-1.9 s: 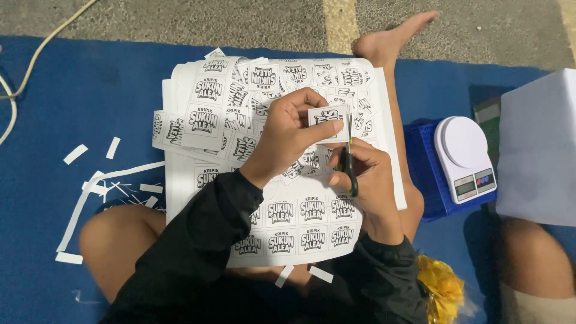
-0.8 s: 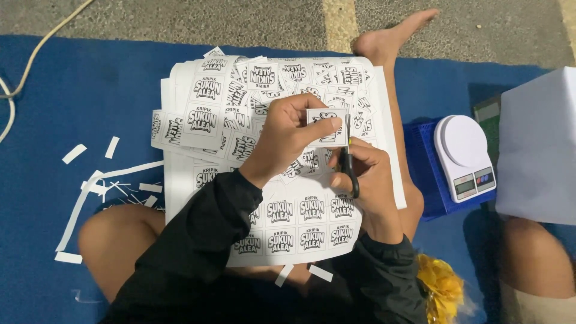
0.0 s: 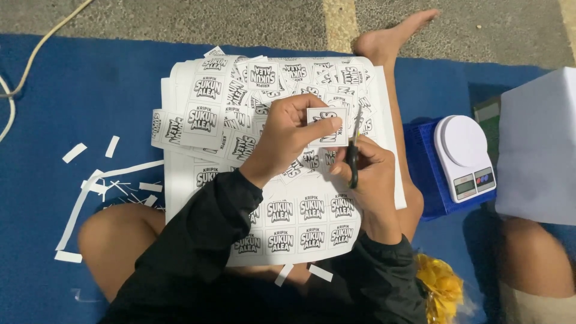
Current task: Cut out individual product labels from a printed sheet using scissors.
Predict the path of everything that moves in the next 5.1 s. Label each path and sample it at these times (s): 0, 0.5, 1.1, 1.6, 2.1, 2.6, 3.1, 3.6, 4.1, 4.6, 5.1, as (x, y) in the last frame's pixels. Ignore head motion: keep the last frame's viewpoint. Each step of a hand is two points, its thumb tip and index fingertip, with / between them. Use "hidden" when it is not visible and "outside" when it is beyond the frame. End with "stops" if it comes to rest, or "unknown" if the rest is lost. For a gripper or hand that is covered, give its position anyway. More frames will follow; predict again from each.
square printed paper label: (328, 127) (323, 114) (325, 113) (324, 110) (326, 112) (325, 113) (323, 111) (323, 112) (324, 114) (322, 115) (322, 121)
left hand: (335, 126)/(333, 126) (322, 106)/(314, 101) (333, 113)/(332, 109) (337, 120)/(329, 104) (337, 122)/(327, 113) (339, 123)/(328, 114) (338, 121)/(325, 114) (337, 121)/(326, 112) (338, 124)/(328, 115) (335, 116)/(329, 109) (331, 124)/(323, 115)
right hand: (324, 167)/(335, 161) (324, 165)/(333, 157) (320, 170)/(330, 161) (319, 175)/(328, 163) (323, 178)/(328, 163) (322, 179)/(327, 165) stops

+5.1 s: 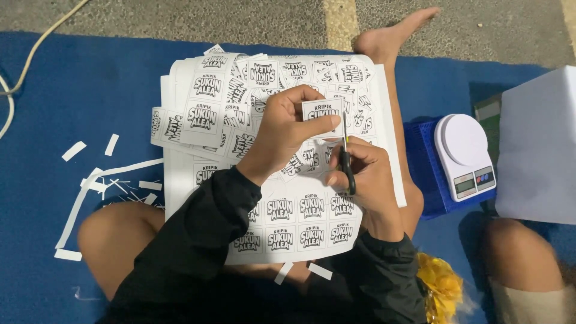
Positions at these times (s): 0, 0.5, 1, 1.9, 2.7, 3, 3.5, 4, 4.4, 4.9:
black-handled scissors: (346, 153) (346, 152) (347, 153) (347, 152) (348, 156) (349, 157) (351, 156) (366, 143) (368, 144) (348, 154)
square printed paper label: (323, 119) (325, 123) (323, 122) (327, 125) (327, 131) (329, 134) (331, 138) (329, 132) (316, 108) (323, 107)
left hand: (332, 122)/(324, 113) (339, 126)/(333, 116) (332, 125)/(326, 116) (335, 131)/(333, 121) (333, 129)/(328, 131) (333, 131)/(329, 134) (335, 134)/(330, 137) (337, 133)/(333, 135) (330, 114)/(324, 94) (332, 112)/(326, 98)
right hand: (319, 180)/(330, 167) (320, 181)/(331, 168) (323, 183)/(330, 167) (317, 178)/(330, 167) (328, 183)/(331, 167) (327, 182)/(332, 166) (326, 181)/(332, 166) (335, 153)/(349, 151) (336, 155)/(345, 143) (324, 175)/(325, 152)

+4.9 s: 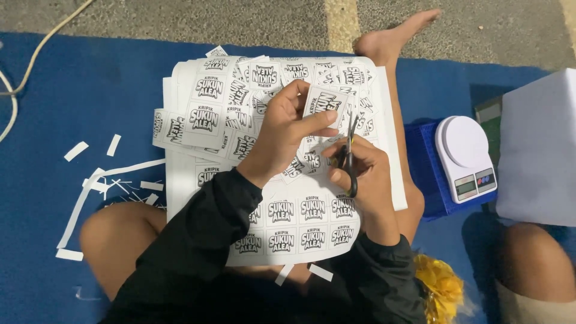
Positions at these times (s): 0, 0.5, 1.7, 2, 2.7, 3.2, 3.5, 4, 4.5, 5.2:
square printed paper label: (325, 108) (326, 117) (318, 113) (321, 117) (322, 123) (322, 123) (321, 123) (338, 108) (332, 127) (318, 116)
left hand: (334, 112)/(327, 98) (333, 119)/(329, 109) (337, 113)/(334, 109) (330, 113)/(328, 111) (335, 120)/(334, 126) (331, 122)/(330, 130) (335, 122)/(334, 130) (332, 121)/(331, 111) (340, 139)/(344, 125) (336, 124)/(330, 115)
right hand: (325, 175)/(326, 153) (331, 179)/(327, 157) (338, 172)/(332, 156) (333, 176)/(329, 159) (329, 179)/(327, 158) (326, 182)/(327, 162) (323, 180)/(328, 163) (332, 171)/(333, 157) (326, 175)/(327, 155) (324, 179)/(325, 158)

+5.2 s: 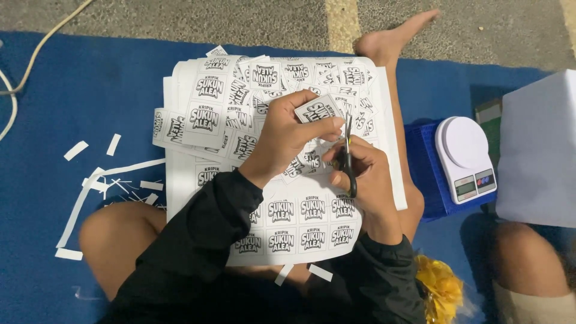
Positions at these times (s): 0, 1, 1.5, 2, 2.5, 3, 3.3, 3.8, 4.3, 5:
black-handled scissors: (348, 156) (352, 154) (346, 161) (343, 163) (342, 161) (371, 143) (373, 141) (366, 146) (363, 151) (359, 159)
square printed paper label: (320, 116) (312, 108) (320, 132) (318, 134) (318, 133) (327, 115) (322, 109) (316, 100) (316, 100) hidden
square printed paper label: (292, 167) (292, 167) (292, 167) (292, 167) (292, 167) (292, 167) (292, 167) (292, 165) (294, 162) (317, 102)
left hand: (337, 123)/(331, 115) (331, 110)/(328, 117) (334, 132)/(341, 136) (334, 139)/(347, 142) (332, 140)/(345, 144) (338, 114)/(334, 130) (349, 103)/(325, 62) (303, 171)/(288, 153) (305, 169)/(299, 145) (332, 106)/(328, 94)
right hand: (325, 179)/(326, 158) (331, 178)/(330, 158) (329, 190)/(326, 166) (326, 193)/(327, 172) (322, 192)/(326, 173) (346, 143)/(347, 144) (347, 142)/(346, 146) (336, 148)/(341, 152) (335, 153)/(339, 158) (328, 182)/(333, 149)

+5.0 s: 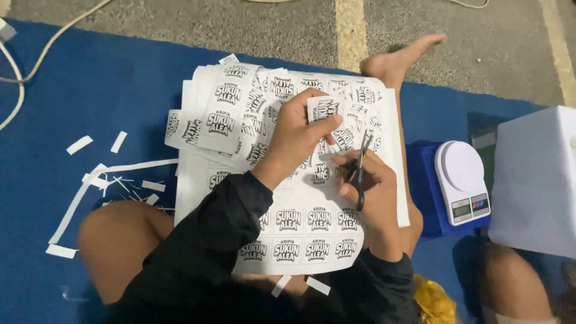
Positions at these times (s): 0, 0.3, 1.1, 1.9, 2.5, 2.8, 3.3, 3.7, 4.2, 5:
square printed paper label: (326, 114) (335, 118) (333, 126) (333, 128) (333, 128) (327, 120) (328, 119) (330, 122) (332, 125) (333, 128)
left hand: (338, 119)/(335, 109) (347, 129)/(338, 118) (347, 135)/(336, 126) (347, 137)/(338, 127) (346, 136)/(338, 125) (338, 125)/(335, 119) (338, 126)/(334, 120) (344, 131)/(339, 118) (346, 135)/(336, 120) (347, 141)/(340, 128)
right hand: (331, 188)/(336, 159) (333, 190)/(333, 162) (331, 189)/(331, 165) (329, 187)/(331, 167) (326, 186)/(332, 173) (340, 186)/(335, 166) stops

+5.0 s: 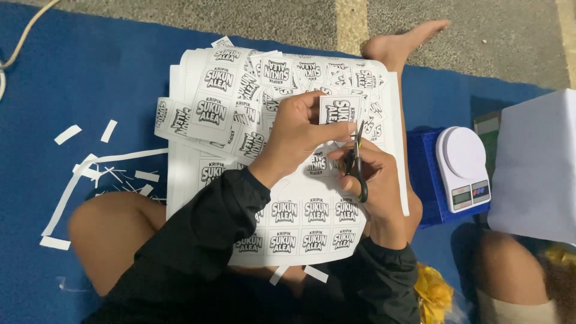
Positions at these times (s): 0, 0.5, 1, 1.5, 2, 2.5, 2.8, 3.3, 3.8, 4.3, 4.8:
black-handled scissors: (356, 160) (355, 158) (355, 156) (354, 155) (356, 157) (356, 156) (356, 156) (377, 149) (363, 152) (355, 155) (358, 157)
square printed paper label: (339, 115) (338, 114) (337, 113) (336, 114) (338, 120) (338, 121) (339, 122) (334, 118) (327, 106) (331, 103) (333, 108)
left hand: (354, 129)/(346, 114) (354, 127)/(347, 113) (353, 126)/(347, 113) (342, 115)/(339, 113) (348, 118)/(346, 118) (344, 122)/(340, 124) (344, 124)/(341, 125) (348, 119)/(345, 116) (346, 120)/(338, 115) (346, 109)/(342, 117) (354, 119)/(348, 107)
right hand: (339, 183)/(334, 156) (336, 185)/(336, 159) (332, 183)/(335, 164) (331, 182)/(335, 162) (333, 184)/(334, 162) (332, 185)/(336, 166) (335, 184)/(338, 166) (349, 166)/(353, 150) (335, 175)/(340, 147) (334, 183)/(340, 152) (353, 184)/(338, 159)

